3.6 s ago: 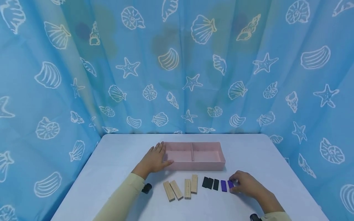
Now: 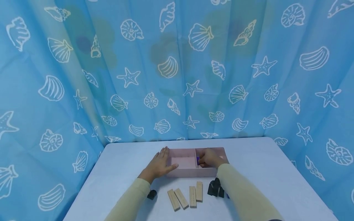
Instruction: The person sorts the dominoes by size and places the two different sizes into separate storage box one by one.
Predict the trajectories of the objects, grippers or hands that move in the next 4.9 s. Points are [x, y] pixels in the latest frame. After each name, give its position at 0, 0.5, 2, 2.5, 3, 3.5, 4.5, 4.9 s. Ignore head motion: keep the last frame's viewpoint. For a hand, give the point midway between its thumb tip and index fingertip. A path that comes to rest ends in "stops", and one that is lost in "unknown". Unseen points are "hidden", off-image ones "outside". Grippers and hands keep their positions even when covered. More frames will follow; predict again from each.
right hand: [201, 159] [201, 161] [203, 160] [207, 156] [210, 152] [216, 153] [227, 167] [229, 176]

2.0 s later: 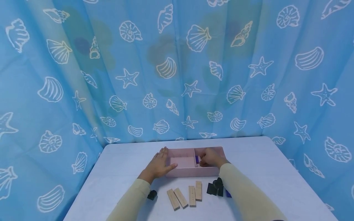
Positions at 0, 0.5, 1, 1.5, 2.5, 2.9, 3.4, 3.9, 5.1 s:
right hand: [201, 159] [205, 155] [209, 152] [214, 152] [226, 166] [227, 175] [227, 181] [227, 185] [229, 187]

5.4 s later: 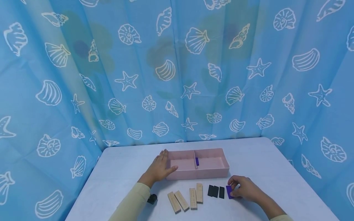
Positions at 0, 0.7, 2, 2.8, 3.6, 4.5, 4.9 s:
purple domino: [230, 192] [226, 179] [208, 158] [203, 160] stops
right hand: [230, 186] [226, 174] [211, 154] [205, 157] [204, 160] stops

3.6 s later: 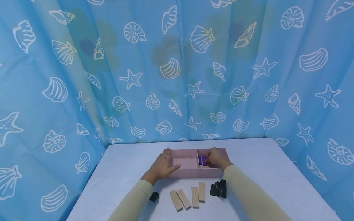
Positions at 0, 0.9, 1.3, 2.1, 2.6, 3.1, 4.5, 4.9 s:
right hand: [207, 159] [207, 159] [207, 158] [211, 156] [217, 156] [223, 161] [226, 183] [225, 185]

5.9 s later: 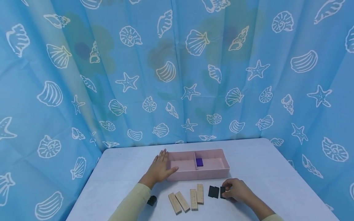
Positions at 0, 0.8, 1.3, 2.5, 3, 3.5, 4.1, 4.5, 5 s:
black domino: [223, 192] [222, 192] [222, 191] [220, 177] [217, 169] [213, 161] [209, 158] [207, 158] [205, 160]
right hand: [223, 189] [223, 187] [222, 185] [220, 172] [218, 164] [215, 157] [211, 154] [210, 154] [208, 157]

